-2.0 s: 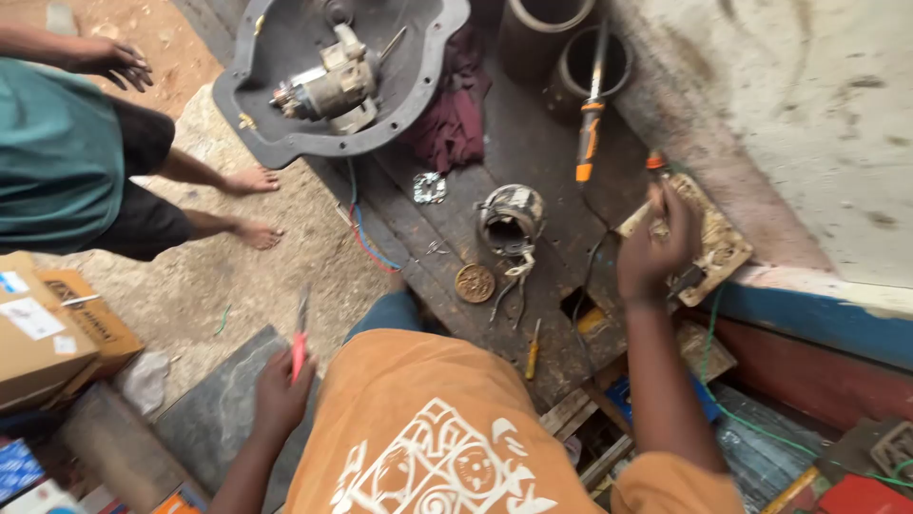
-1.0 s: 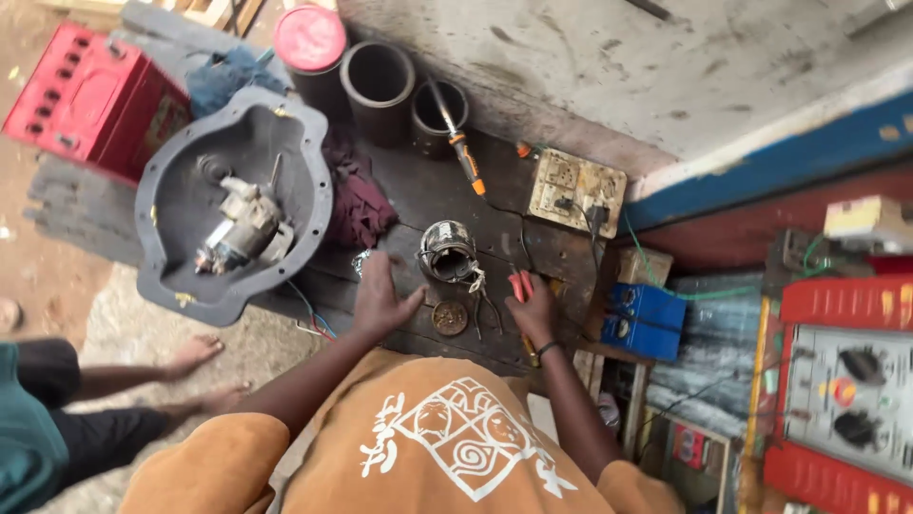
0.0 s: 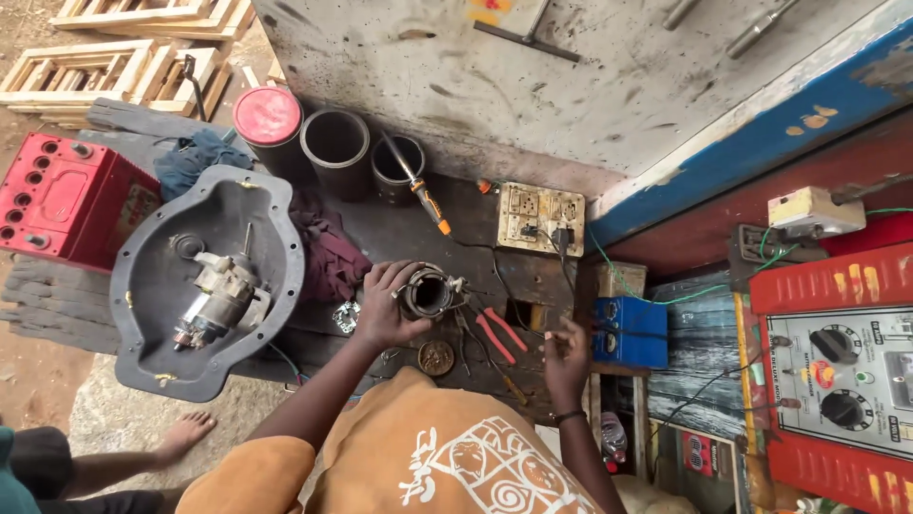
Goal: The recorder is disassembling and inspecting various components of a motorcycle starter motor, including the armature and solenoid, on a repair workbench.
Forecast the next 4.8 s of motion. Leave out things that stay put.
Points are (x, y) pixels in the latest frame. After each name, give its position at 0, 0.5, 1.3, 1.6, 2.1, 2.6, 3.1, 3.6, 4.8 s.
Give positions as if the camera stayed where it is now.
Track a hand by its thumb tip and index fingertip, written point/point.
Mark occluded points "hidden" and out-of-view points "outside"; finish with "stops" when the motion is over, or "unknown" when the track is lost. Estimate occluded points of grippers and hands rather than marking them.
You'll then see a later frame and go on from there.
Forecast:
cylindrical field coil housing with wire leads: (427, 293) (448, 313) (495, 320) (513, 334) (524, 342) (499, 354) (273, 355) (192, 424) (358, 383)
left hand: (429, 323)/(418, 265) (473, 363)/(434, 292) (518, 397)/(484, 295) (523, 414)/(504, 303) (533, 425)/(514, 310) (525, 430)/(481, 329) (326, 352)/(273, 348) (237, 394)/(184, 414) (390, 400)/(343, 364)
right hand: (548, 336)/(561, 320) (462, 370)/(466, 312) (559, 363)/(555, 316) (592, 380)/(589, 347) (566, 384)/(582, 371) (631, 411)/(615, 336) (459, 356)/(449, 378) (417, 384)/(416, 400) (377, 406)/(367, 365)

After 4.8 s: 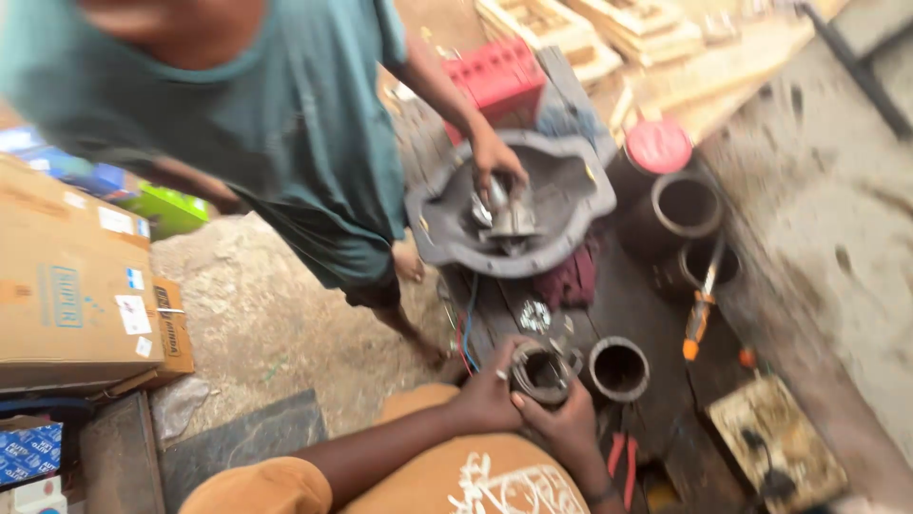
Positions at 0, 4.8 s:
cylindrical field coil housing with wire leads: (542, 374) (480, 368)
left hand: (544, 409)/(538, 349) (381, 447)/(379, 458)

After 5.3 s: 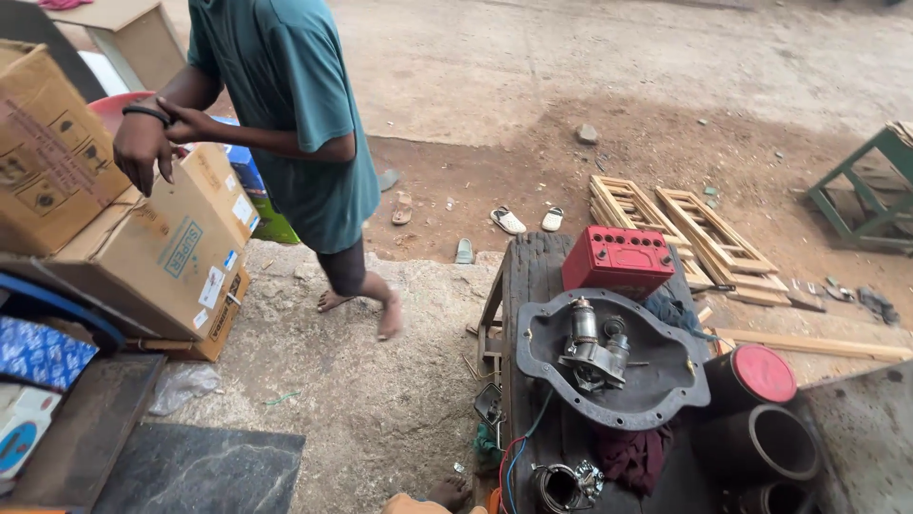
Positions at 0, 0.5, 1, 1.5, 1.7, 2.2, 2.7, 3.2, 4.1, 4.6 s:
starter motor assembly with armature and solenoid: (595, 347) (595, 347) (600, 365) (595, 357) (595, 358) (611, 359) (600, 376) (647, 367) (856, 416) outside

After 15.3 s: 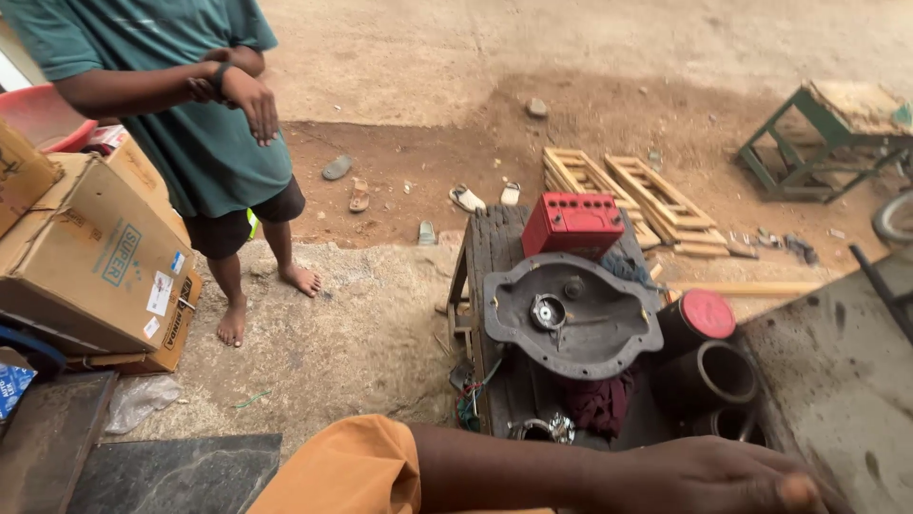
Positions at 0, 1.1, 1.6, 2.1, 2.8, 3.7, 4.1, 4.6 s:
starter motor assembly with armature and solenoid: hidden outside outside outside outside outside (666, 511) outside
left hand: (784, 486)/outside outside outside (688, 485)/(691, 489) outside/(699, 494) outside/(698, 485) (679, 502)/(693, 472) (678, 510)/(695, 479)

